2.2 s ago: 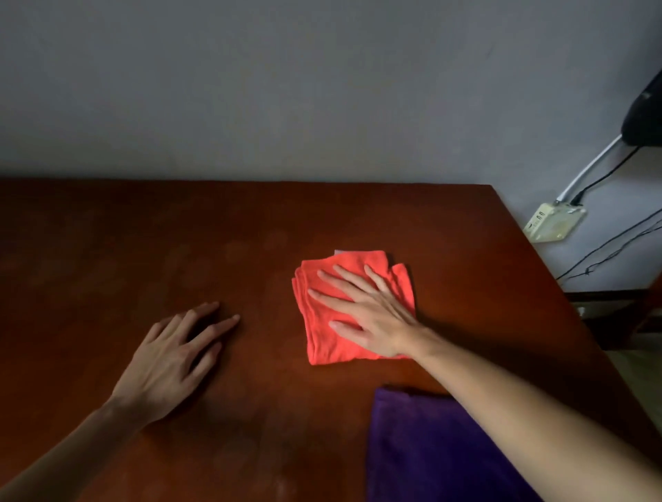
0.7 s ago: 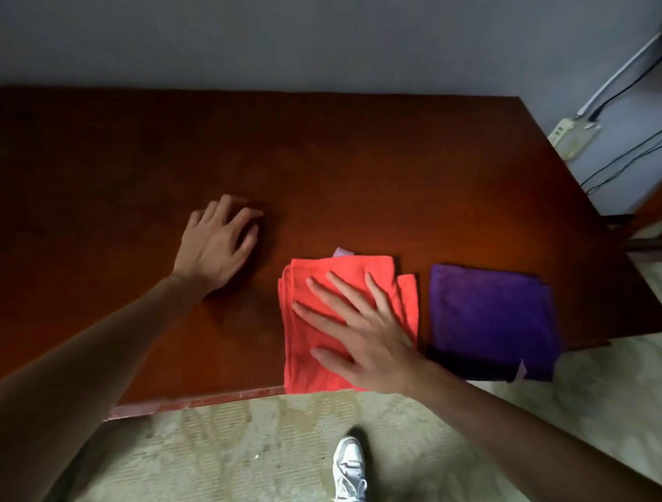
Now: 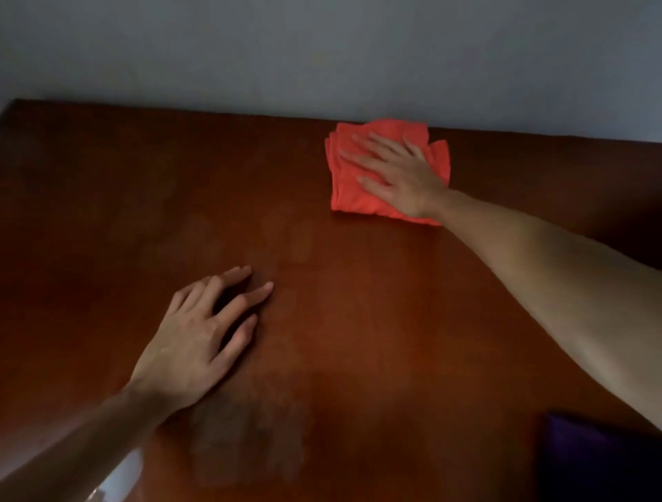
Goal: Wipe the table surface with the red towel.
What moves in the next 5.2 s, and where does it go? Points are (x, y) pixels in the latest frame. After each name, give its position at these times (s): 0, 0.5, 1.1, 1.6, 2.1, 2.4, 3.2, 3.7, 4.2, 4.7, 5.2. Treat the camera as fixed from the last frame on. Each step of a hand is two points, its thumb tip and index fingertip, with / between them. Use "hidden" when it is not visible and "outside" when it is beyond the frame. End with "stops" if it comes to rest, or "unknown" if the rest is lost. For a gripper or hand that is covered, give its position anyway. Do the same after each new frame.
red folded towel: (387, 171) (387, 177) outside (290, 287) (306, 144) (293, 169) outside (184, 223) (206, 140) (123, 263) outside
left hand: (252, 319)/(268, 287) (252, 320)/(269, 288) (134, 377)/(164, 337) (110, 383)/(144, 331) (118, 379)/(148, 327) (115, 376)/(144, 322) outside outside/(12, 298) outside/(13, 294) outside outside
right hand: (360, 183)/(345, 159) (350, 171)/(352, 144) outside/(211, 471) (262, 298)/(250, 255) (275, 142)/(277, 117) (254, 168)/(270, 137) outside/(27, 446) (150, 228)/(150, 194) (172, 138)/(182, 113) (64, 269)/(108, 221) outside

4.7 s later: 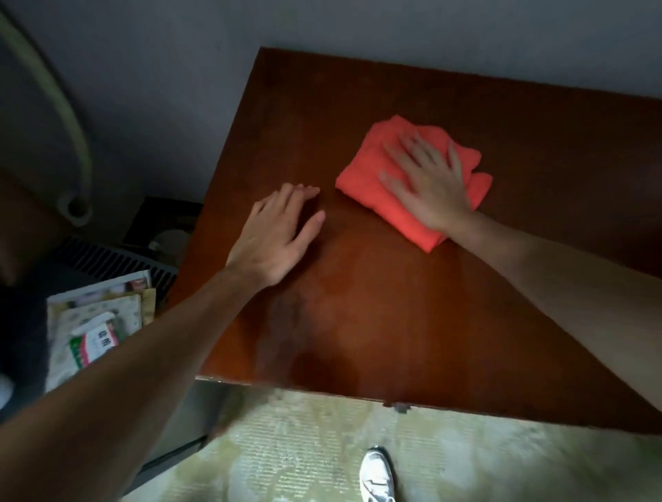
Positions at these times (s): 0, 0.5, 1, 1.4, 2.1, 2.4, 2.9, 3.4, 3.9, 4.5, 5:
red folded towel: (413, 181) (343, 330) (357, 137) (354, 82) (293, 135) (247, 257) (217, 326) (224, 345) (230, 240) (232, 291) (245, 249)
left hand: (319, 213)/(318, 194) (246, 223)/(247, 207) (244, 222)/(253, 202) (244, 221)/(255, 201) (226, 205)/(227, 191) (163, 216)/(172, 217) (208, 274)/(206, 243) (215, 326)/(223, 292) (165, 283)/(204, 242) (132, 272)/(135, 255) (165, 209)/(170, 197)
right hand: (383, 179)/(385, 149) (317, 344)/(294, 292) (335, 136)/(324, 114) (330, 77)/(324, 61) (260, 127)/(267, 101) (209, 261)/(213, 217) (251, 268)/(270, 240) (250, 316)/(294, 294) (281, 298)/(260, 257) (172, 299)/(202, 238) (208, 254)/(199, 207)

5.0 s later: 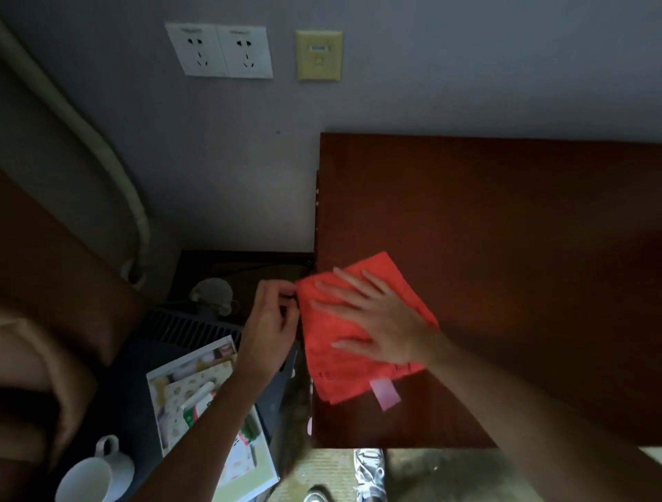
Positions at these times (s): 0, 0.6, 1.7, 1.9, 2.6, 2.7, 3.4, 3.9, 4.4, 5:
red folded towel: (364, 327) (354, 168) (450, 360) (443, 279) (441, 168) (458, 188) (554, 374) (503, 172) (523, 181) (639, 406)
left hand: (292, 300)/(295, 290) (326, 260)/(317, 241) (388, 293)/(382, 276) (396, 274)/(385, 251) (419, 290)/(418, 261) (420, 290)/(418, 262) (472, 280)/(455, 254) (473, 282)/(460, 256) (478, 283)/(467, 254) (525, 301)/(509, 281)
right hand: (334, 335)/(316, 293) (328, 171)/(320, 148) (418, 365)/(401, 320) (420, 287)/(402, 251) (419, 160)/(424, 136) (433, 182)/(441, 157) (524, 383)/(503, 335) (488, 172)/(474, 147) (511, 169)/(521, 151) (609, 414)/(588, 366)

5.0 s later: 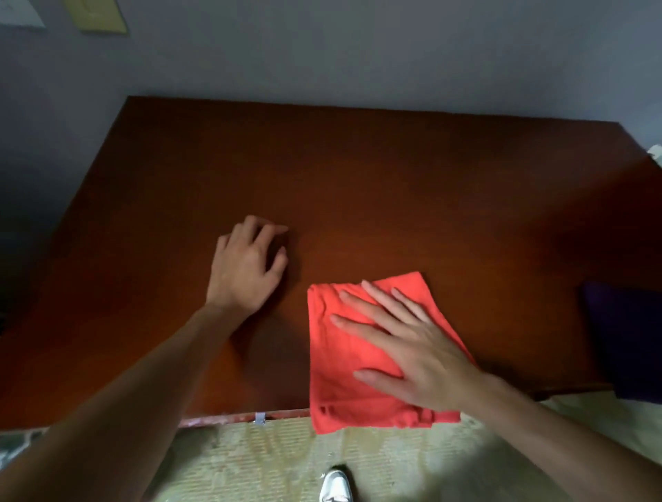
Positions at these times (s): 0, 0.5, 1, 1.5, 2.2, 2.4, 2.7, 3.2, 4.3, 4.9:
red folded towel: (383, 354) (387, 169) (395, 134) (482, 302) (477, 210) (464, 156) (460, 133) (539, 208) (536, 137) (661, 245)
left hand: (284, 250)/(284, 235) (337, 230)/(333, 209) (339, 230)/(336, 207) (355, 237)/(346, 220) (435, 227)/(425, 210) (434, 232)/(426, 212) (434, 231)/(427, 210) (444, 231)/(428, 209) (533, 213)/(517, 195) (558, 217)/(536, 205)
right hand: (355, 367)/(336, 315) (372, 165)/(358, 144) (378, 126)/(384, 109) (460, 306)/(461, 260) (466, 209)/(447, 184) (457, 154)/(441, 136) (449, 128)/(445, 109) (533, 204)/(521, 178) (533, 132)/(518, 116) (650, 246)/(637, 213)

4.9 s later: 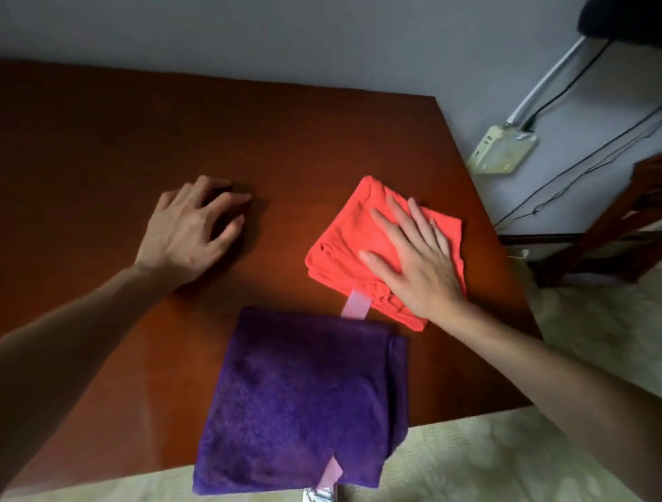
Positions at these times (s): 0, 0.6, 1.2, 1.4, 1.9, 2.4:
red folded towel: (389, 253) (398, 182) (400, 123) (412, 150) (481, 329) (526, 375)
left hand: (243, 217)/(246, 199) (340, 214)/(324, 194) (344, 220)/(329, 194) (347, 221)/(329, 195) (355, 258)/(336, 250) outside
right hand: (365, 255)/(375, 209) (389, 177)/(378, 149) (388, 116)/(390, 93) (400, 141)/(406, 117) (458, 329)/(451, 280) (524, 446)/(504, 434)

